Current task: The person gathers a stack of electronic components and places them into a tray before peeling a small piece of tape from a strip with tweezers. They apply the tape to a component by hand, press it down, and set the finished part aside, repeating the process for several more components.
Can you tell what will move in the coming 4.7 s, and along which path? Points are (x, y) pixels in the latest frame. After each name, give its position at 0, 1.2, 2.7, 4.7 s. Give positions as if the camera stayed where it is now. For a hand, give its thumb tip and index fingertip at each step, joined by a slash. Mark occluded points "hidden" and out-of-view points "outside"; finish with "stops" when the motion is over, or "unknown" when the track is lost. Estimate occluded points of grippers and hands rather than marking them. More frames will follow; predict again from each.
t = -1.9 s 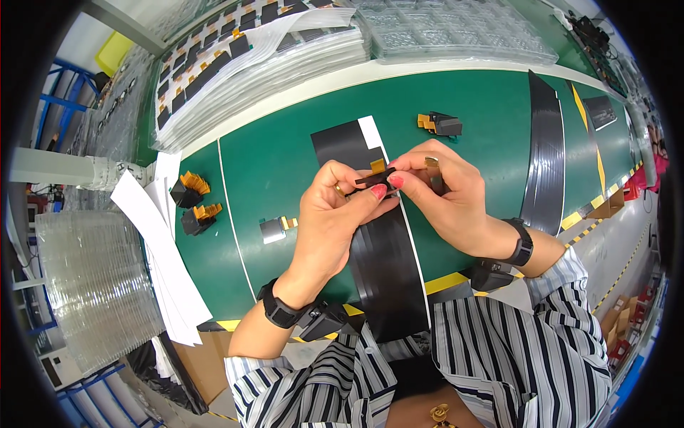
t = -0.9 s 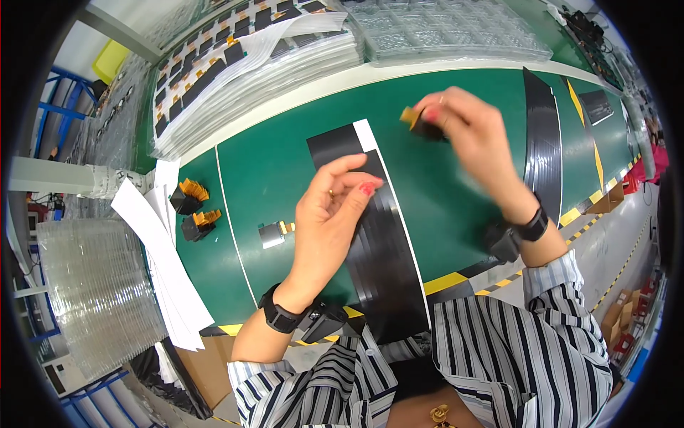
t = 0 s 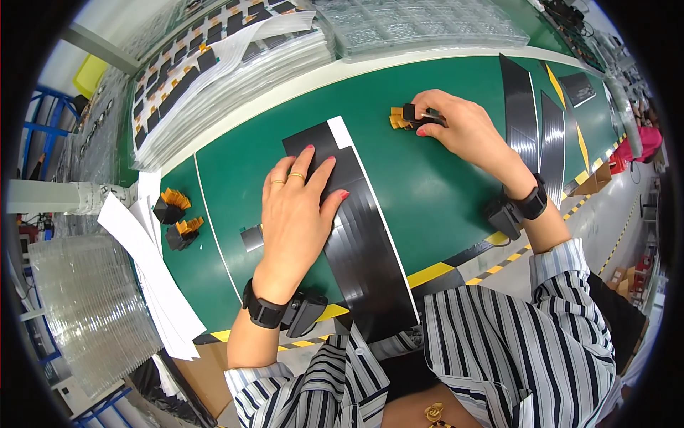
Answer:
metal tweezers: (430, 116) (536, 122) (405, 93) (407, 118)
black component with orange flex cable: (410, 113) (425, 110) stops
black component with orange flex cable: (252, 238) (252, 238) hidden (326, 162)
long glossy black tape sheet: (552, 147) (560, 139) (580, 138) (580, 138)
long glossy black tape sheet: (520, 116) (530, 130) (556, 122) (556, 122)
small black tape piece: hidden hidden (349, 131) (346, 160)
left hand: (340, 191)/(329, 162) (334, 191)/(327, 163) (297, 212)/(277, 172) (307, 160)/(306, 163)
right hand: (425, 125)/(425, 112) (519, 126)/(533, 111) (422, 74)/(400, 76) (421, 105)/(415, 101)

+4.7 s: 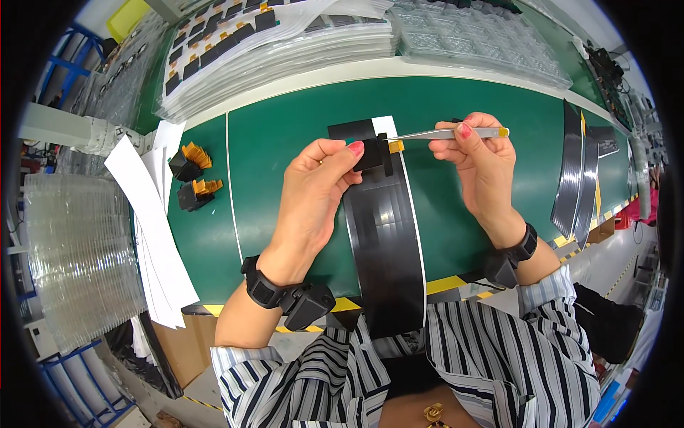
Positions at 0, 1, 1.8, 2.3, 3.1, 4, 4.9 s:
metal tweezers: (451, 134) (485, 178) (451, 184) (444, 180) (467, 120) (583, 211) (586, 173)
black component with orange flex cable: (370, 154) (386, 142) (406, 171) (403, 170) (458, 133) stops
long glossy black tape sheet: (587, 187) (587, 187) (587, 187) (587, 187) (587, 187) (576, 191) (600, 148)
small black tape piece: (386, 156) (396, 133) (405, 167) (401, 167) hidden hidden hidden
left hand: (351, 147)/(350, 150) (374, 155)/(368, 152) (382, 174)/(376, 167) (392, 177)/(391, 166) (381, 177)/(378, 143) (358, 161)/(354, 138) (346, 163)/(339, 143)
right hand: (467, 125)/(462, 120) (469, 163)/(465, 141) (421, 172)/(425, 167) (412, 181)/(415, 169) (462, 126)/(459, 110) (578, 207)/(583, 217) (591, 163)/(590, 167)

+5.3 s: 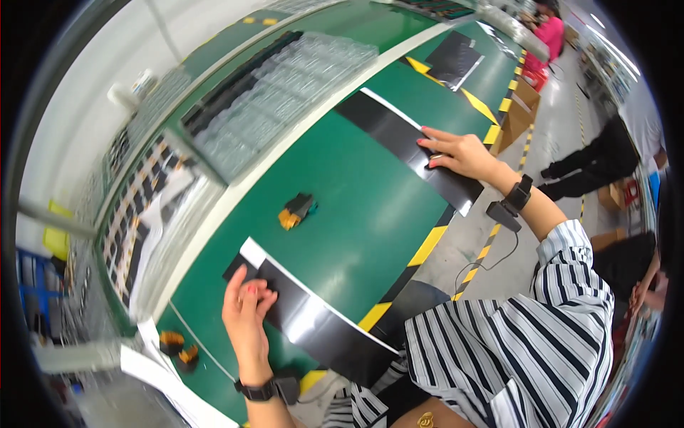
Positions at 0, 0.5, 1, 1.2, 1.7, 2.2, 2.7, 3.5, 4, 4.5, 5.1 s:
metal tweezers: (438, 156) (380, 264) (381, 258) (381, 260) (384, 256) (384, 254) (384, 256) (284, 232) (302, 159) (313, 194) (266, 213)
black component with orange flex cable: hidden hidden hidden hidden hidden hidden hidden hidden (191, 328) (272, 295) (272, 285)
stack of black components with orange cables: (187, 358) (187, 358) (187, 358) (187, 358) (187, 358) (187, 358) (197, 348) (220, 321) stops
bunch of white backing paper strips: (171, 385) (171, 400) (175, 390) (176, 390) stops
left hand: (252, 283)/(246, 267) (174, 378)/(155, 381) (190, 366)/(158, 358) (195, 365)/(172, 358) (172, 421)/(162, 415) (205, 396)/(173, 393) (213, 351)/(174, 343) (223, 326)/(212, 319) (198, 335)/(192, 330) (270, 301)/(264, 293) (270, 286)/(263, 284)
right hand: (437, 163)/(427, 142) (374, 246)/(364, 244) (370, 245)/(361, 244) (369, 245)/(360, 245) (372, 243)/(363, 242) (372, 243)/(363, 241) (372, 245)/(362, 243) (273, 227)/(269, 235) (301, 167)/(289, 152) (317, 206)/(301, 192) (259, 204)/(259, 212)

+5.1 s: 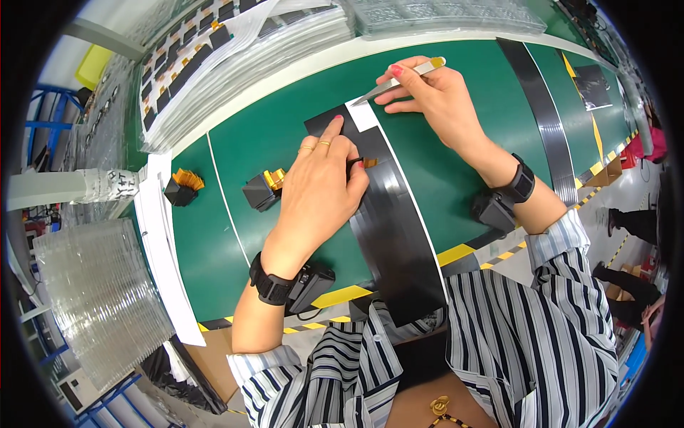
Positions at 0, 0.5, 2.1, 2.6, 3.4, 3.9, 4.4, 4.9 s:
metal tweezers: (398, 81) (405, 74) (420, 99) (463, 102) (438, 151) (435, 158) (424, 149) (455, 82)
black component with orange flex cable: (356, 164) (358, 165) (337, 140) (345, 145) (371, 153) (374, 149) (375, 155) (441, 97)
small black tape piece: hidden (349, 107) (354, 139) (358, 139) (366, 149) (373, 147) (375, 151) hidden
left hand: (352, 165)/(345, 158) (353, 167)/(344, 160) (336, 144)/(339, 127) (340, 148)/(345, 135) (364, 161)/(351, 155) (361, 158)/(346, 152) (369, 161)/(367, 152) (370, 163)/(363, 135)
right hand: (399, 67)/(386, 76) (421, 57)/(401, 62) (435, 87)/(431, 81) (461, 83)/(458, 64) (390, 151)/(387, 140) (394, 151)/(396, 147) (384, 160)/(386, 152) (443, 81)/(437, 77)

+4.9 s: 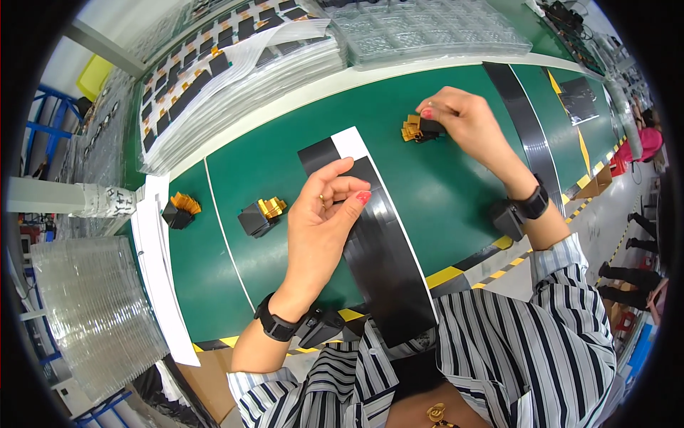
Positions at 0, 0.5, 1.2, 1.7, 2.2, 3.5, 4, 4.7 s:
metal tweezers: (442, 109) (381, 106) (403, 115) (399, 125) (436, 128) hidden (408, 139) (429, 143)
black component with orange flex cable: hidden hidden hidden (243, 215) (290, 160) (341, 170) (340, 171) (346, 175)
small black tape piece: hidden hidden (351, 156) (346, 167) (364, 175) hidden (350, 161) (366, 144)
left hand: (361, 193)/(354, 165) (362, 198)/(345, 166) (287, 211)/(268, 186) (248, 223)/(239, 214) (280, 168)/(280, 149) (334, 175)/(334, 157) (334, 172)/(335, 161) (345, 174)/(342, 168)
right hand: (431, 108)/(426, 105) (377, 100)/(369, 105) (418, 99)/(397, 101) (410, 107)/(392, 111) (458, 109)/(445, 99) unknown

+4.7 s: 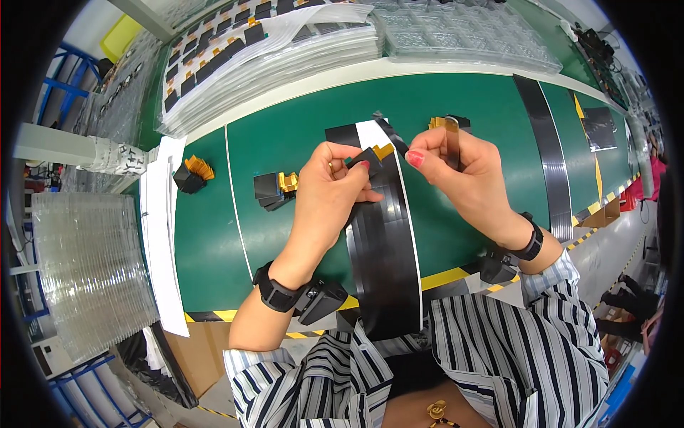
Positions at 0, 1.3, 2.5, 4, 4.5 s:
metal tweezers: (453, 144) (423, 148) stops
small black tape piece: (392, 135) (377, 150) stops
left hand: (365, 162)/(363, 156) (366, 160)/(371, 147) stops

